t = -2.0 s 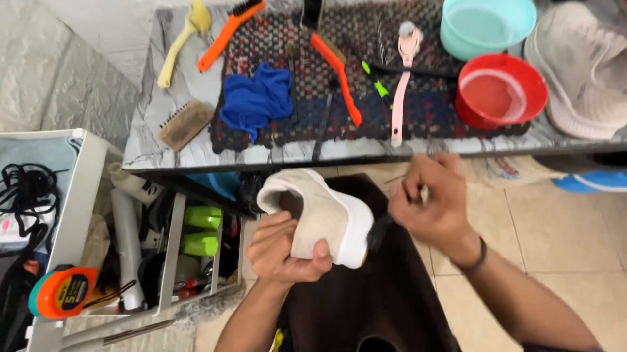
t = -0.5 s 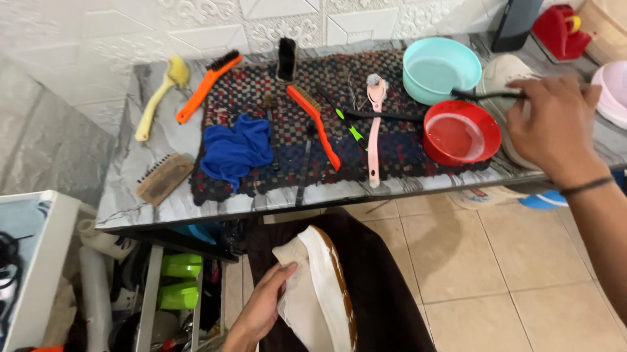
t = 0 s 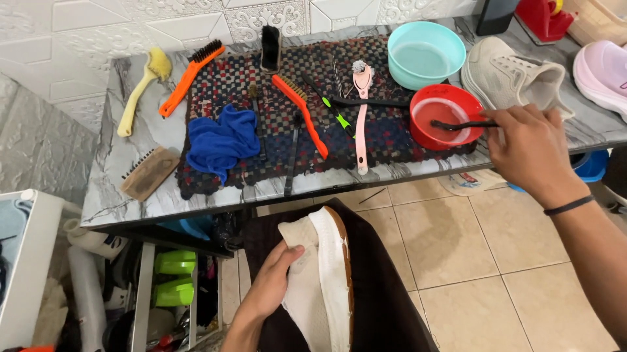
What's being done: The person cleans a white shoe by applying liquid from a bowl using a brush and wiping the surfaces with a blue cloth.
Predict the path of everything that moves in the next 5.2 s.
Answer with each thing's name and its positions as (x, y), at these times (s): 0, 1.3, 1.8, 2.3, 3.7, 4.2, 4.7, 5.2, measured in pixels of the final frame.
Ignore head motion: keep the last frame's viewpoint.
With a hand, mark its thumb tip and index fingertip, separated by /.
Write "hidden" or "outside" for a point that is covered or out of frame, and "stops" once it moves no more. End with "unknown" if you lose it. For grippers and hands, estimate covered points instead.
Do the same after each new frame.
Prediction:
white sneaker: (317, 279) (303, 284) (306, 278) (302, 275) (310, 274) (326, 268) (342, 277) (343, 280)
long thin black brush: (485, 124) (473, 120) (473, 120) (473, 120) (474, 113) (464, 114) (376, 185) (372, 191)
left hand: (298, 246)/(315, 240) (280, 248)/(286, 258) (286, 241)/(302, 241) (284, 242)/(300, 232) (293, 243)/(307, 228) (315, 238)/(318, 244) (340, 246)/(330, 264) (342, 243)/(321, 267)

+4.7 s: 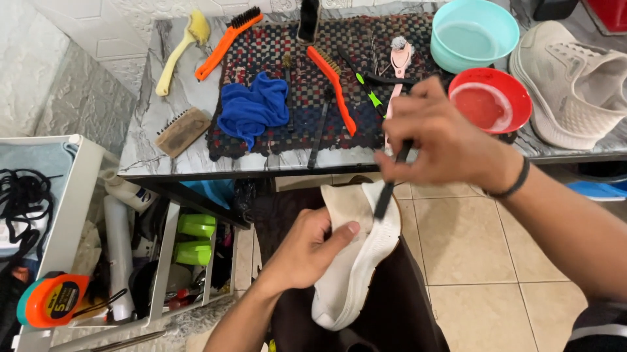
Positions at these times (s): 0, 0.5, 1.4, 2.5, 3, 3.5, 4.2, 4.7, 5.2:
white sneaker: (353, 252) (353, 255) (338, 248) (349, 256) (352, 258) (345, 255) (343, 253) (345, 244) (345, 242)
long thin black brush: (400, 161) (395, 167) (515, 45) (400, 168) (398, 189) (378, 193) (377, 194) (391, 164) (406, 157)
left hand: (354, 221)/(342, 239) (356, 219)/(333, 240) (334, 211)/(344, 208) (349, 212)/(324, 235) (353, 212)/(331, 234) (343, 199)/(359, 194) (341, 201)/(356, 199) (340, 201)/(343, 216) (340, 212)/(343, 222)
right hand: (377, 148)/(402, 152) (386, 140)/(412, 150) (532, 59)/(521, 43) (389, 143)/(418, 151) (395, 153)/(410, 167) (379, 152)/(383, 168) (375, 161)/(379, 176) (391, 131)/(409, 144) (409, 120)/(428, 136)

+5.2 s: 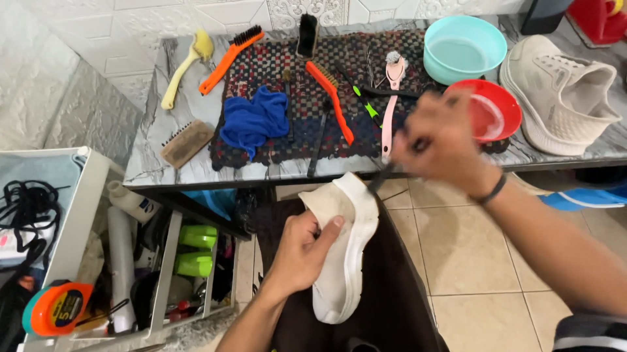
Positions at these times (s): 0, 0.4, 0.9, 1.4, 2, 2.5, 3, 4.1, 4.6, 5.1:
white sneaker: (343, 244) (341, 244) (338, 235) (319, 230) (340, 242) (347, 250) (346, 251) (336, 244) (338, 243) (326, 241)
long thin black brush: (400, 160) (432, 116) (491, 58) (513, 100) (472, 113) (397, 147) (390, 158) (396, 159) (397, 171) (480, 112)
left hand: (338, 215)/(341, 225) (334, 222)/(332, 235) (329, 216)/(330, 232) (309, 208)/(319, 208) (335, 209)/(343, 218) (344, 216)/(341, 232) (344, 216)/(325, 235) (331, 198)/(333, 214) (332, 215)/(335, 231) (310, 217)/(324, 218)
right hand: (403, 126)/(421, 140) (428, 97)/(443, 110) (504, 66)/(500, 53) (530, 108)/(520, 99) (480, 116)/(468, 116) (384, 133)/(407, 145) (375, 147)/(389, 162) (389, 145)/(413, 155) (399, 137)/(417, 159) (482, 107)/(487, 117)

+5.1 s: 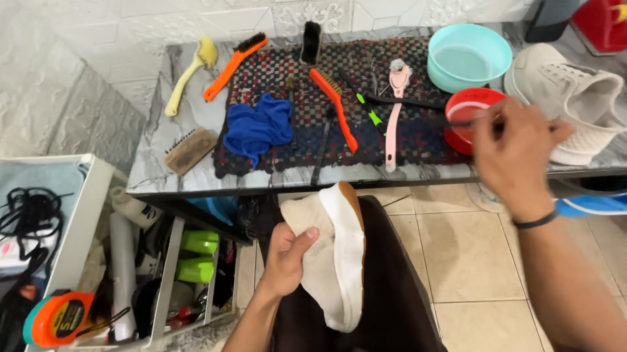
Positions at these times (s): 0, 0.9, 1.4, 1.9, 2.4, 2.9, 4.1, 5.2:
white sneaker: (331, 252) (342, 263) (348, 268) (347, 272) (350, 274) (349, 270) (259, 222) (284, 193)
long thin black brush: (485, 122) (479, 156) (398, 192) (398, 201) (376, 217) (373, 216) (399, 100) (399, 100)
blue cloth: (258, 127) (258, 127) (258, 127) (258, 127) (258, 127) (258, 127) (250, 118) (282, 125)
left hand: (315, 228)/(328, 229) (330, 217)/(345, 217) (337, 219)/(351, 226) (339, 220)/(352, 229) (346, 214)/(360, 215) (350, 205)/(352, 226) (228, 187)/(247, 181) (271, 167)/(268, 190)
right hand: (487, 117)/(492, 127) (493, 157)/(482, 153) (388, 167)/(412, 183) (391, 178)/(411, 192) (364, 190)/(387, 195) (364, 183)/(389, 195) (277, 111)/(269, 100) (253, 100)/(254, 97)

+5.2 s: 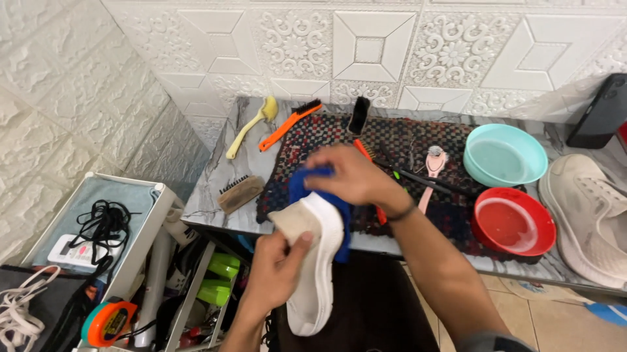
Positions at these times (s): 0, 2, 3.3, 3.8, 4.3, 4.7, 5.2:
white sneaker: (313, 259) (303, 224) (304, 225) (305, 225) (308, 221) (329, 225) (361, 222)
long thin black brush: (441, 185) (441, 185) (441, 185) (430, 167) (535, 169) (560, 216) (557, 221)
blue cloth: (321, 193) (292, 163) stops
left hand: (307, 234)/(300, 253) (287, 179)/(303, 182) (291, 178)/(300, 178) (294, 179)/(300, 182) (292, 176)/(303, 177) (319, 184)/(319, 188) (360, 175)/(362, 185)
right hand: (303, 178)/(304, 174) outside/(433, 338) (438, 212)/(424, 205) (434, 177)/(433, 171) (546, 181)/(541, 173) (574, 229)/(575, 218) (579, 235)/(576, 222)

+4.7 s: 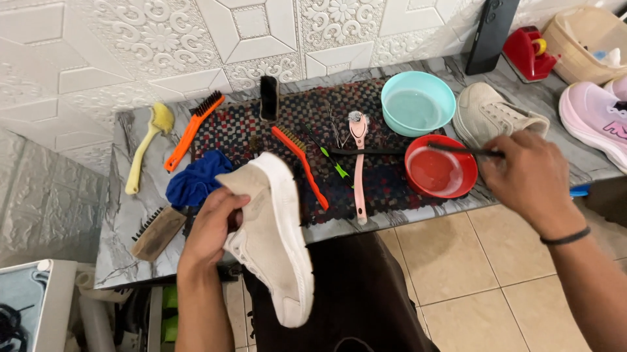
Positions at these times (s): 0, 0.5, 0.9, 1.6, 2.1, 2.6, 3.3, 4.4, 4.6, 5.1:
white sneaker: (271, 237) (305, 220) (310, 221) (322, 220) (325, 221) stops
long thin black brush: (478, 152) (476, 158) (394, 154) (348, 128) (346, 136) (349, 142) (346, 166) (342, 183) (348, 156) (356, 145)
left hand: (246, 197)/(247, 202) (287, 171)/(293, 181) (303, 164)/(304, 184) (319, 165)/(296, 185) (320, 163)/(302, 186) (325, 163)/(306, 187) (320, 163)/(312, 189) (323, 167)/(305, 190) (322, 165)/(304, 188) (321, 170)/(311, 192)
right hand: (492, 161)/(490, 151) (497, 167)/(493, 155) (379, 144)/(406, 141) (343, 113)/(361, 113) (340, 120)/(355, 126) (343, 124)/(358, 131) (333, 150)/(356, 148) (330, 162)/(350, 168) (342, 134)/(355, 144) (347, 127)/(368, 128)

